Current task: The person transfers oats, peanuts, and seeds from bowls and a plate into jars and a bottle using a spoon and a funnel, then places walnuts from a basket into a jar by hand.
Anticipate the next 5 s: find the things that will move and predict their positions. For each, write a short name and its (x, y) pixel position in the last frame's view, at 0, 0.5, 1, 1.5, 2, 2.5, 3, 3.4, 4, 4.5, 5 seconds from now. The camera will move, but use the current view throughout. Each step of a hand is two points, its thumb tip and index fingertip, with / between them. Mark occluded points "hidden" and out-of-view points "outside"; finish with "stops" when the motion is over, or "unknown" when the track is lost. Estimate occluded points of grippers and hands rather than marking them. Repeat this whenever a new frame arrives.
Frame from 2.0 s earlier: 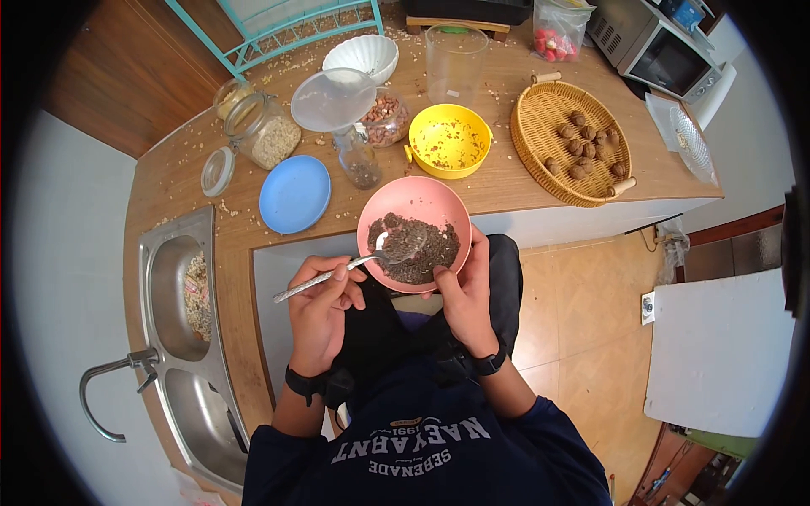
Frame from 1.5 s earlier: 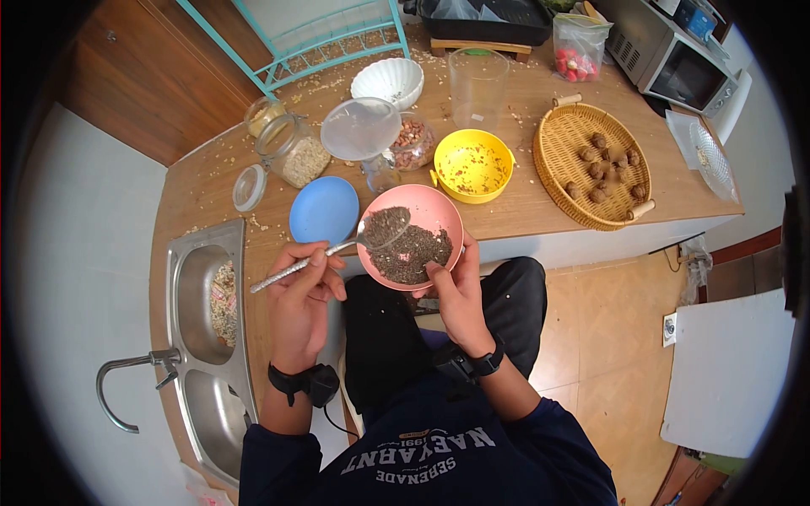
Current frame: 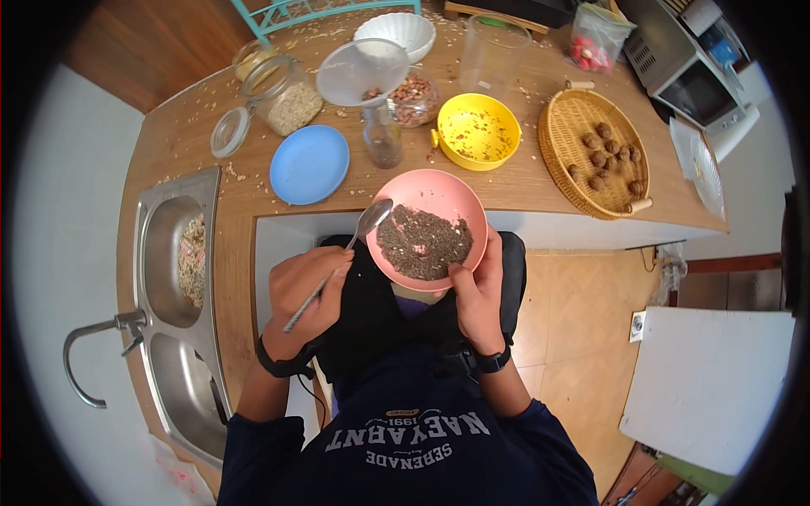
pink bowl: (427, 229) (416, 235) (413, 237) (408, 245) (420, 228) (412, 230) (414, 213) (398, 219) (413, 230) (408, 245) (400, 255)
metal spoon: (342, 261) (363, 274) (382, 289) (375, 271) (343, 265) (367, 266) (359, 232) (255, 122) (302, 203) (378, 287) (369, 287)
left hand: (343, 264)/(348, 259) (363, 278)/(372, 269) (374, 301)/(392, 284) (365, 280)/(386, 262) (345, 271)/(351, 259) (365, 267)/(379, 255) (337, 236)/(354, 221) (219, 132)/(245, 111) (297, 218)/(307, 196) (369, 304)/(392, 294) (361, 299)/(380, 287)
right hand: (451, 265)/(467, 220) (443, 271)/(459, 220) (441, 268)/(457, 222) (436, 270)/(451, 220) (445, 260)/(462, 217) (431, 262)/(454, 216) (435, 245)/(452, 207) (421, 246)/(429, 209) (437, 257)/(442, 216) (439, 278)/(442, 228) (432, 287)/(433, 232)

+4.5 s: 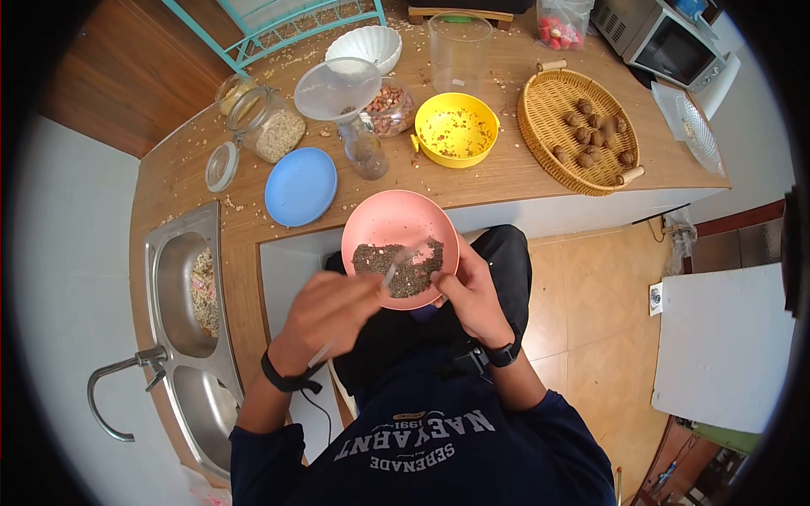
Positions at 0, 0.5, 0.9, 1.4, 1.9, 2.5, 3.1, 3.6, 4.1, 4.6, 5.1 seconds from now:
pink bowl: (400, 249) (393, 260) (399, 257) (417, 237) (409, 229) (389, 210) (407, 230) (408, 235) (410, 248) (413, 257) (420, 260)
metal spoon: (373, 292) (365, 294) (378, 317) (340, 279) (370, 277) (295, 221) (258, 116) (331, 266) (373, 303) (392, 318) (373, 296)
left hand: (368, 310)/(387, 297) (360, 306)/(374, 292) (371, 323)/(387, 315) (342, 286)/(351, 271) (359, 278)/(376, 268) (263, 230)/(286, 212) (262, 116)/(273, 99) (332, 277)/(340, 258) (379, 306)/(389, 290) (383, 328)/(398, 311) (371, 304)/(377, 296)
right hand: (434, 276)/(431, 228) (428, 287)/(422, 233) (433, 286)/(429, 228) (445, 271)/(465, 213) (425, 259)/(461, 203) (409, 239)/(439, 185) (429, 257)/(453, 201) (439, 268)/(456, 202) (447, 282)/(451, 215) (453, 275)/(459, 213) (460, 284)/(462, 221)

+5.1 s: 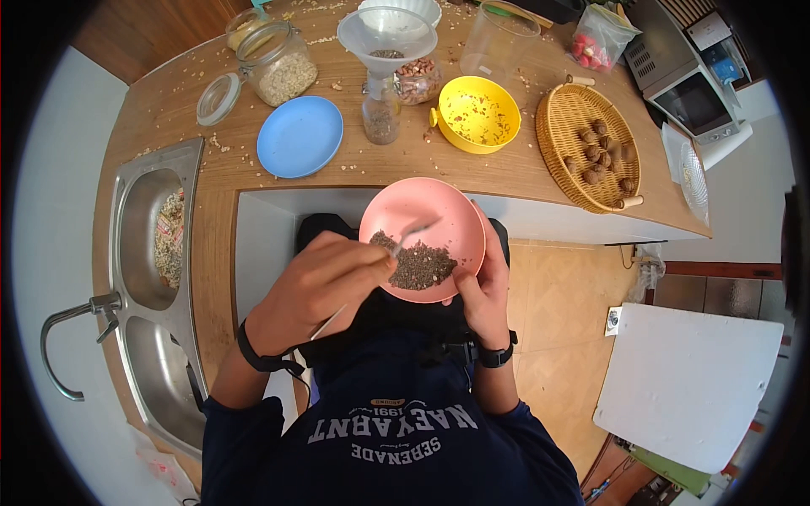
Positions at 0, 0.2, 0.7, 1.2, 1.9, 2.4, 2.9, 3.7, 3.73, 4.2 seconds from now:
pink bowl: (423, 239) (430, 234) (434, 228) (426, 225) (418, 211) (445, 216) (446, 225) (440, 218) (440, 218) (432, 221)
metal spoon: (377, 271) (371, 284) (354, 261) (383, 256) (289, 129) (302, 44) (300, 110) (349, 255) (354, 259) (374, 258)
left hand: (371, 279)/(385, 271) (373, 297)/(388, 292) (356, 261)/(362, 258) (370, 251)/(382, 249) (248, 135)/(272, 122) (313, 39)/(317, 35) (280, 145)/(290, 120) (348, 260)/(358, 251) (350, 262)/(360, 253) (367, 255)/(378, 250)
right hand: (460, 271)/(476, 207) (465, 266)/(485, 204) (458, 261)/(483, 213) (449, 256)/(479, 211) (439, 241)/(462, 203) (466, 244)/(484, 210) (468, 257)/(491, 218) (466, 256)/(500, 201) (466, 256)/(502, 202) (456, 256)/(488, 199)

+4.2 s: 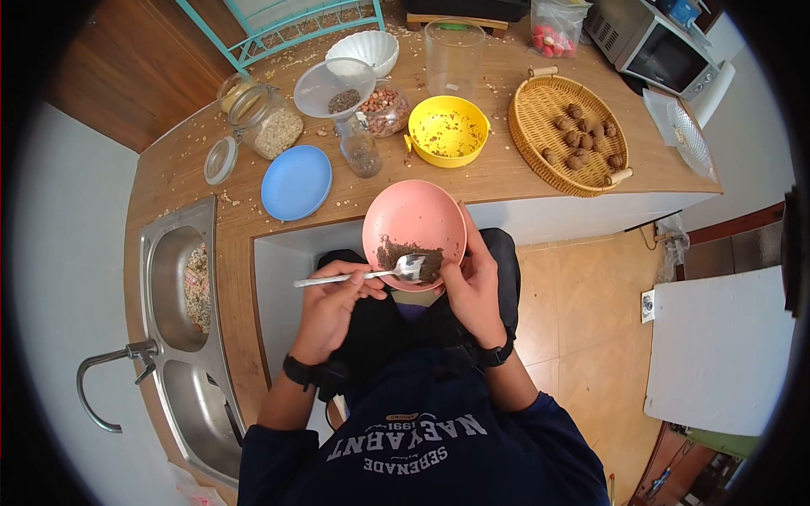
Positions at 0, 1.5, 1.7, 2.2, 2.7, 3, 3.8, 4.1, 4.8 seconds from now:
pink bowl: (414, 235) (448, 209) (478, 145) (390, 11) (323, 29) (287, 56) (447, 273) (491, 233) (563, 117)
metal spoon: (367, 276) (259, 131) (222, 181) (277, 268) (287, 269) (311, 276) (383, 297) (473, 264) (571, 137)
left hand: (360, 274)/(370, 269) (255, 121)/(263, 103) (191, 211)/(193, 184) (246, 277)/(252, 266) (256, 277)/(262, 269) unknown
right hand: (441, 263)/(462, 206) (485, 232)/(488, 188) (521, 165)/(521, 122) (426, 17)/outside (376, 37)/outside (350, 70)/(279, 28) (466, 289)/(469, 266) (517, 257)/(509, 245) (587, 134)/(579, 133)

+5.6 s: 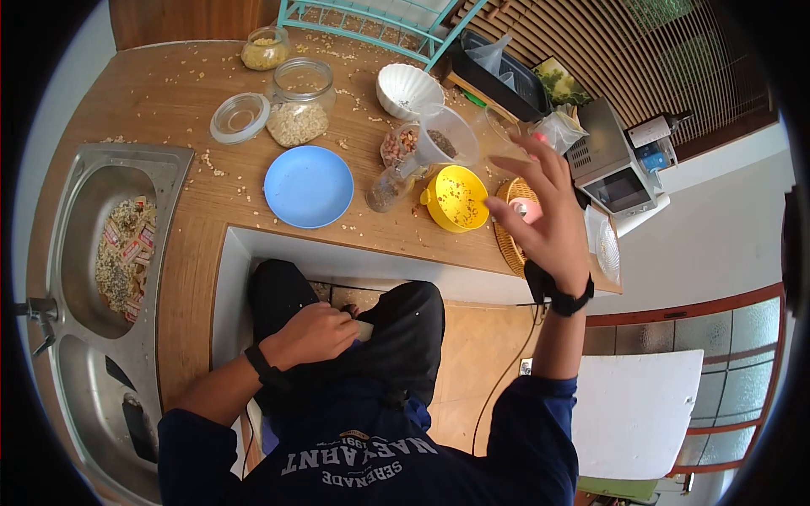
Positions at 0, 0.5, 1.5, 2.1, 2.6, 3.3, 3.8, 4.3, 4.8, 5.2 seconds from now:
left hand: (355, 336)/(349, 333) (352, 350)/(343, 348) (344, 346)/(339, 345) (345, 345)/(338, 342) (344, 339)/(333, 337) (345, 341)/(334, 338) (344, 340)/(333, 336) (339, 339)/(330, 334) stops
right hand: (492, 205)/(500, 164) (425, 191)/(431, 151) (445, 171)/(427, 148) (464, 175)/(441, 137) (435, 248)/(437, 231) (410, 251)/(410, 235) (410, 245)/(413, 238) (417, 253)/(418, 236) (403, 258)/(400, 249) (473, 158)/(479, 147)

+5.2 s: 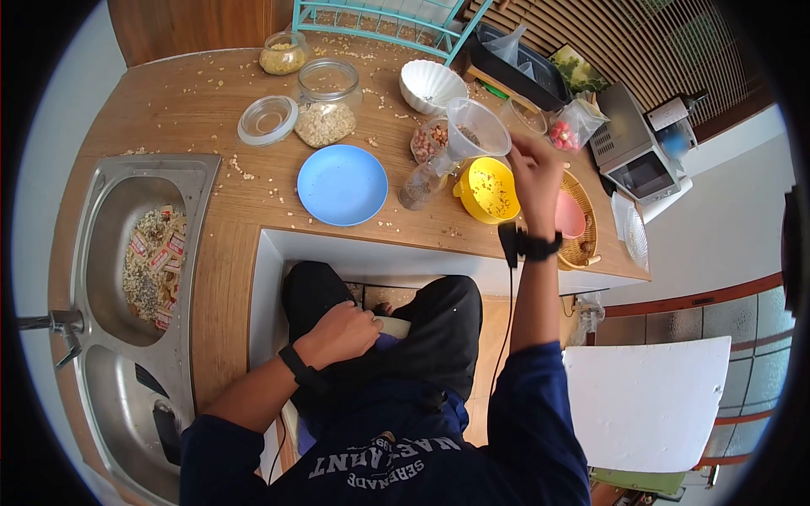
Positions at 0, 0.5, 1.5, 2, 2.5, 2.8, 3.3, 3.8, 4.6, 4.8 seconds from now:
right hand: (504, 148)/(509, 137) (506, 156)/(517, 136) (471, 181)/(460, 144) (479, 177)/(460, 145) (482, 160)/(463, 147) (506, 155)/(500, 137) (530, 125)/(539, 114) (511, 134)/(522, 123) (510, 148)/(515, 121) (527, 262)/(557, 225)

